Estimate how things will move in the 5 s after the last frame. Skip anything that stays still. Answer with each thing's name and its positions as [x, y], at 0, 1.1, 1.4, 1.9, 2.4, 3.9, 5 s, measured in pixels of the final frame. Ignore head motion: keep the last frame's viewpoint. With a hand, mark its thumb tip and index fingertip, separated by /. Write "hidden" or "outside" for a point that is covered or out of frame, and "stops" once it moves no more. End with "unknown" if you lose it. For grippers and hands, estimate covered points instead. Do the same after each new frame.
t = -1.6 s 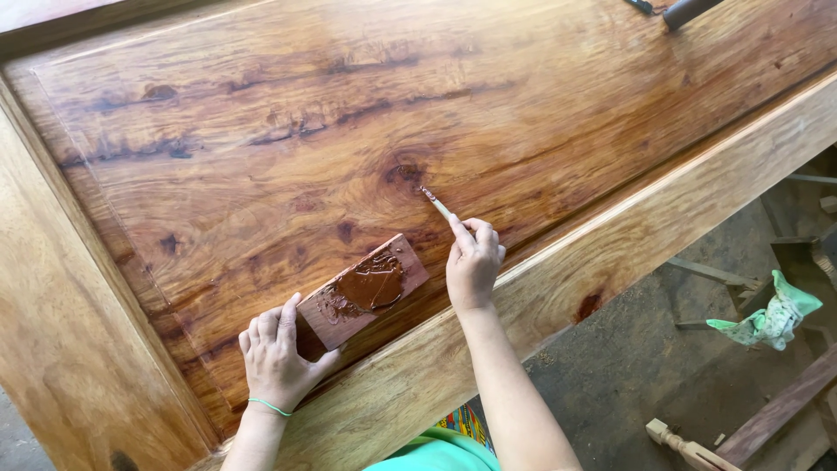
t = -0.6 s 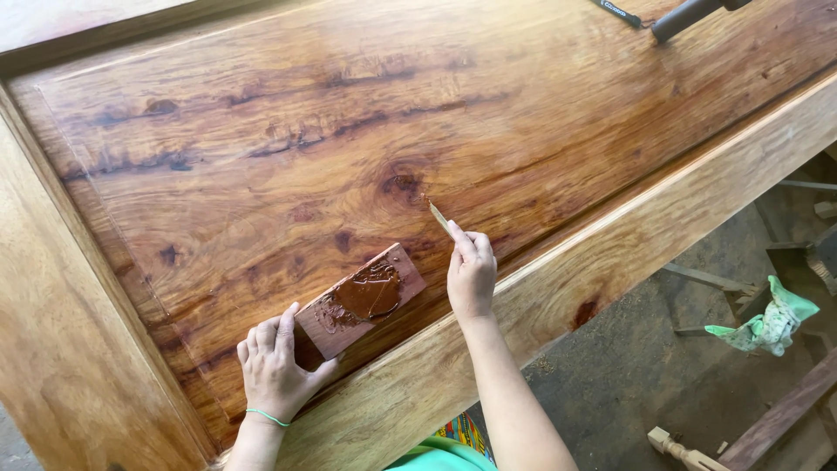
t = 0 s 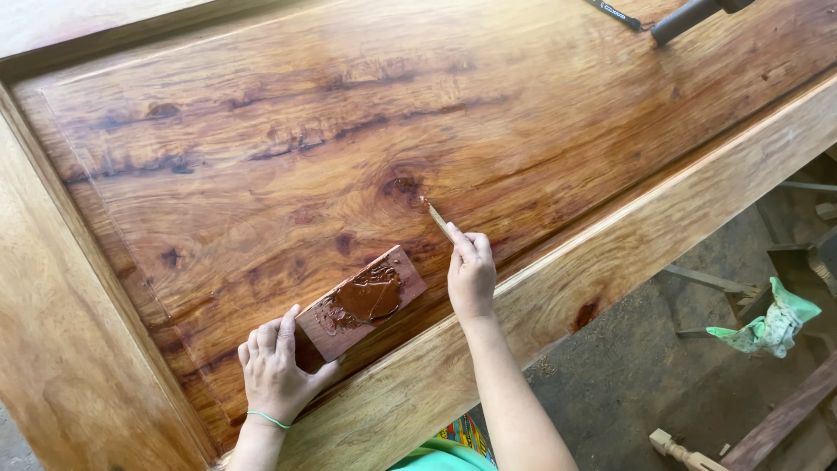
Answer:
thin wooden applicator stick: [449, 232] [452, 234] [454, 234] [455, 232] [456, 228] [443, 220] [485, 299]
left hand: [335, 362]/[294, 305] [336, 363]/[294, 305] [335, 361]/[293, 305] [334, 362]/[293, 306] [335, 362]/[292, 305] [332, 359]/[288, 303] [273, 221]/[246, 194]
right hand: [457, 244]/[450, 223] [459, 246]/[454, 224] [463, 245]/[457, 225] [465, 245]/[457, 224] [466, 239]/[458, 220] [452, 232]/[443, 213] [478, 328]/[485, 298]

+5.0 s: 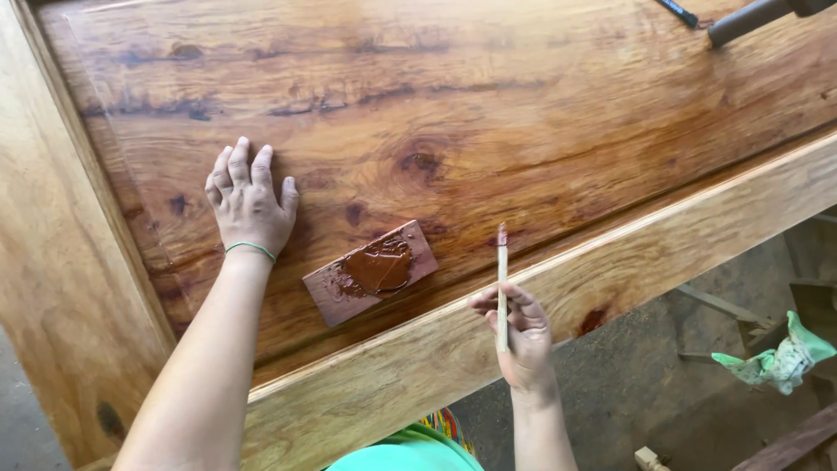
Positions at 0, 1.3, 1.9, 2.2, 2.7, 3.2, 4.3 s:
thin wooden applicator stick: [502, 288] [478, 255] [467, 250] [463, 252] [460, 252] [490, 206] [492, 201]
left hand: [292, 182]/[267, 149] [277, 173]/[269, 155] [279, 177]/[271, 155] stops
right hand: [491, 317]/[503, 287] [495, 252]/[487, 251] [474, 248]/[471, 244] [477, 247]/[471, 246] [476, 245]/[470, 244] [499, 204]/[504, 202] [498, 201]/[512, 200]

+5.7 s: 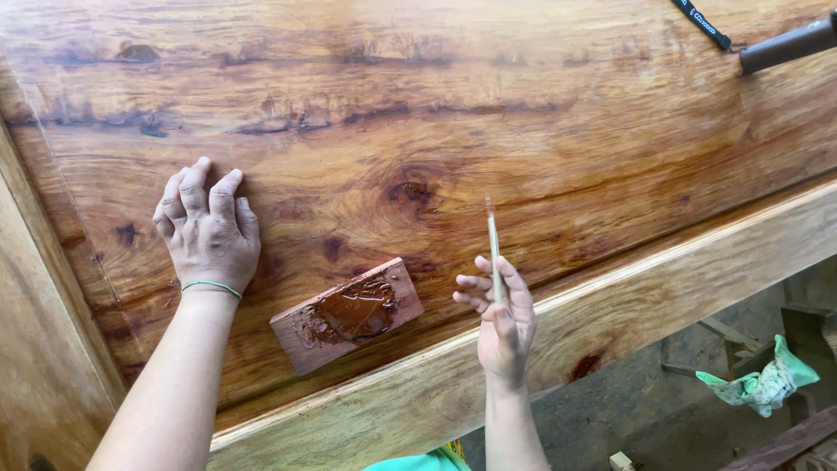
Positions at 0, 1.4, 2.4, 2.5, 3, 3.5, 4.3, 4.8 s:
thin wooden applicator stick: [494, 256] [458, 257] [470, 259] [467, 259] [456, 289] [439, 306] [464, 295] [483, 240]
right hand: [501, 304]/[500, 258] [456, 271]/[466, 258] [470, 274]/[476, 262] [467, 272]/[474, 260] [456, 297]/[460, 283] [447, 318]/[442, 299] [478, 306]/[469, 294] [486, 250]/[489, 236]

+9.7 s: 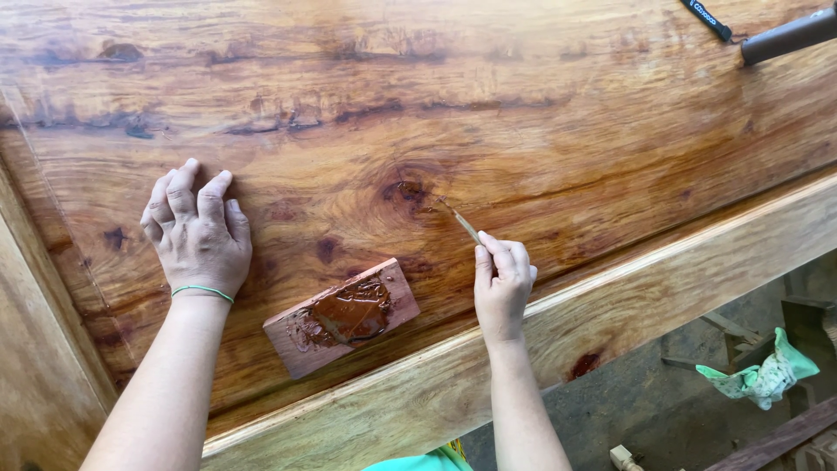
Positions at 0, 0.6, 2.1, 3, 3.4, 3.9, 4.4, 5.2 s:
thin wooden applicator stick: [476, 237] [477, 238] [479, 237] [490, 248] [499, 248] [493, 249] [480, 250] [483, 250]
right hand: [476, 248]/[480, 234] [477, 249]/[481, 236] [479, 249]/[483, 235] [492, 257]/[492, 246] [499, 261]/[505, 246] [493, 263]/[499, 249] [479, 268]/[484, 252] [482, 264]/[488, 248]

